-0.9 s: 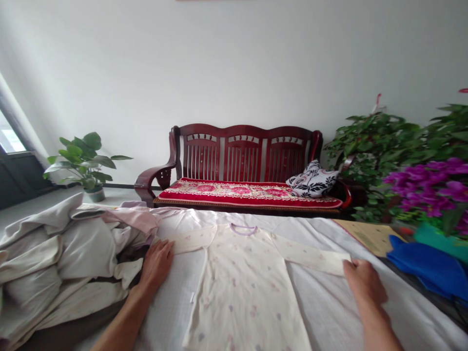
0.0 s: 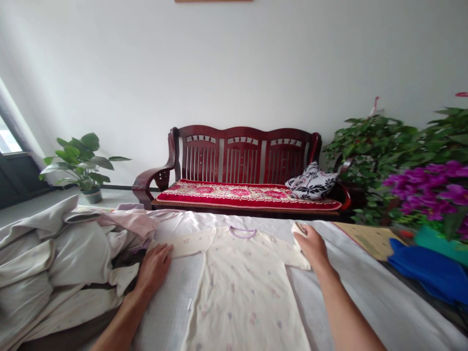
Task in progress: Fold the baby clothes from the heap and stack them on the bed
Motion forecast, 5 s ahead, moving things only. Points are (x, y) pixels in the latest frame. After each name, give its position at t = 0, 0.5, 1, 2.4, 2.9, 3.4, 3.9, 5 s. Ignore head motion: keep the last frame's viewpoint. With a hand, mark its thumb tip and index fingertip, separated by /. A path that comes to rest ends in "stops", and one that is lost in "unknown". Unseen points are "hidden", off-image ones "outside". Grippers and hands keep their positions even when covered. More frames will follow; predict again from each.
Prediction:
left hand: (168, 254)/(172, 247) (168, 251)/(173, 243) (237, 237)/(236, 242) (229, 236)/(234, 228) (258, 270)/(261, 251) (249, 252)/(248, 255) (249, 271)/(254, 254) (215, 245)/(217, 236)
right hand: (296, 231)/(297, 227) (285, 238)/(283, 234) unknown

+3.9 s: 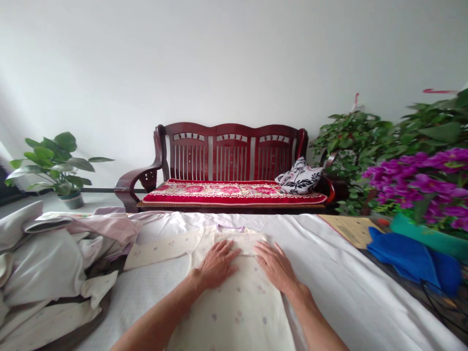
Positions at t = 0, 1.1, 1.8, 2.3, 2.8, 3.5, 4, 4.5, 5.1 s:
left hand: (236, 269)/(241, 252) (201, 245)/(204, 236) (148, 242)/(150, 244) (206, 235)/(209, 235) (184, 248)/(188, 232) (201, 258)/(205, 241) (211, 252)/(213, 237) (222, 248)/(223, 235) (205, 256)/(206, 240)
right hand: (257, 257)/(250, 247) (253, 253)/(254, 240) (255, 253)/(254, 240) (255, 254)/(252, 244) (243, 248)/(242, 246) (246, 241)/(244, 238) (248, 235)/(245, 227) (231, 249)/(231, 233) (251, 256)/(250, 240)

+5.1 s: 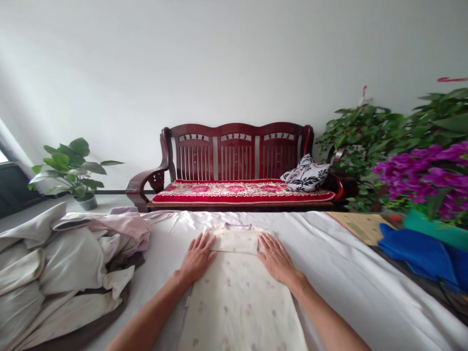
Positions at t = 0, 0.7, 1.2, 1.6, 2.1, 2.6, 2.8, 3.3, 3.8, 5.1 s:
cream patterned baby shirt with purple collar: (238, 287) (241, 292) (241, 292) (240, 290) (241, 292) (241, 262) (241, 263) (241, 263) (240, 264) (239, 241)
left hand: (214, 252)/(215, 237) (182, 300)/(199, 282) (183, 297)/(199, 287) (190, 297)/(198, 290) (189, 295)/(200, 292) (198, 269)/(198, 280) (198, 272)/(196, 280) (194, 279)/(193, 281) (198, 278)/(196, 278) (202, 229)/(201, 232)
right hand: (259, 252)/(258, 237) (290, 284)/(274, 268) (287, 294)/(272, 288) unknown

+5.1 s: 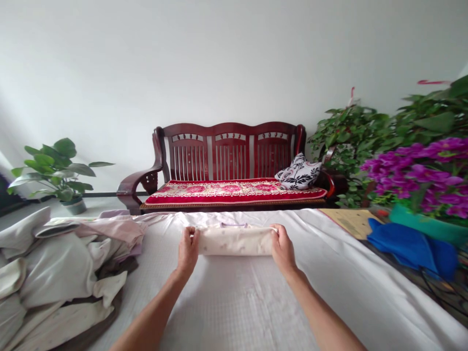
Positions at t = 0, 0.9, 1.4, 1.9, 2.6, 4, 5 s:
cream patterned baby shirt with purple collar: (235, 241) (235, 240) (235, 240) (237, 253) (235, 255) (244, 254) (239, 256)
left hand: (197, 230)/(197, 233) (207, 227)/(203, 229) (208, 223)/(205, 222) (203, 241)/(199, 235) (223, 258)/(222, 243) (222, 254)/(222, 248) (238, 245)/(234, 242)
right hand: (274, 231)/(270, 227) (266, 229)/(268, 232) (266, 231)/(268, 231) (268, 233)/(269, 232) (240, 253)/(240, 239) (275, 245)/(274, 240) (278, 245)/(274, 235)

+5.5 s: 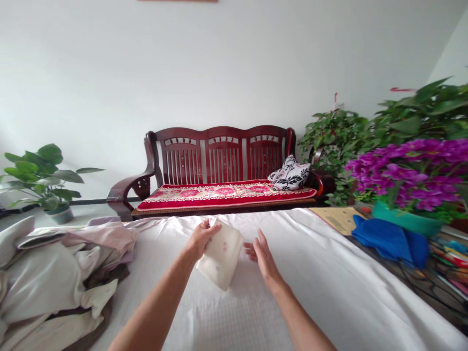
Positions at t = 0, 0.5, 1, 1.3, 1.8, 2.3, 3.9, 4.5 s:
cream patterned baby shirt with purple collar: (221, 253) (223, 253) (226, 265) (235, 254) (234, 251) (234, 259) (303, 232) (298, 232)
left hand: (223, 225)/(217, 227) (225, 238)/(218, 229) (235, 245)/(227, 227) (222, 257)/(211, 219) (228, 256)/(225, 232) (222, 254)/(229, 243) (218, 264)/(220, 256) (217, 267)/(224, 261)
right hand: (256, 237)/(258, 231) (238, 250)/(239, 229) (240, 262)/(235, 244) (249, 247)/(244, 234) (248, 246)/(243, 233) (251, 253)/(239, 243) (305, 237)/(299, 231) (295, 225)/(294, 223)

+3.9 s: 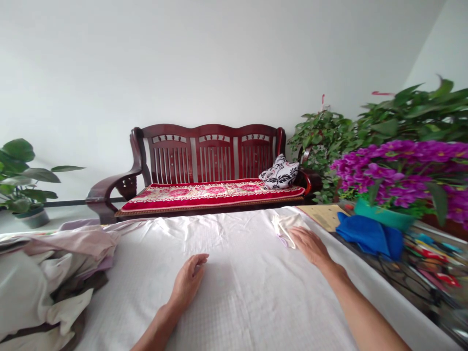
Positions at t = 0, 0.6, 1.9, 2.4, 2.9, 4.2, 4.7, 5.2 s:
cream patterned baby shirt with purple collar: hidden hidden hidden hidden hidden (122, 342) (147, 342) (158, 338)
left hand: (205, 265)/(208, 258) (204, 269)/(212, 262) outside outside unknown
right hand: (293, 235)/(288, 229) (283, 223)/(283, 221) (247, 259)/(245, 252) (248, 259)/(246, 251) (247, 259)/(244, 251) (241, 258)/(237, 255) (216, 281)/(216, 283) (233, 256)/(237, 260)

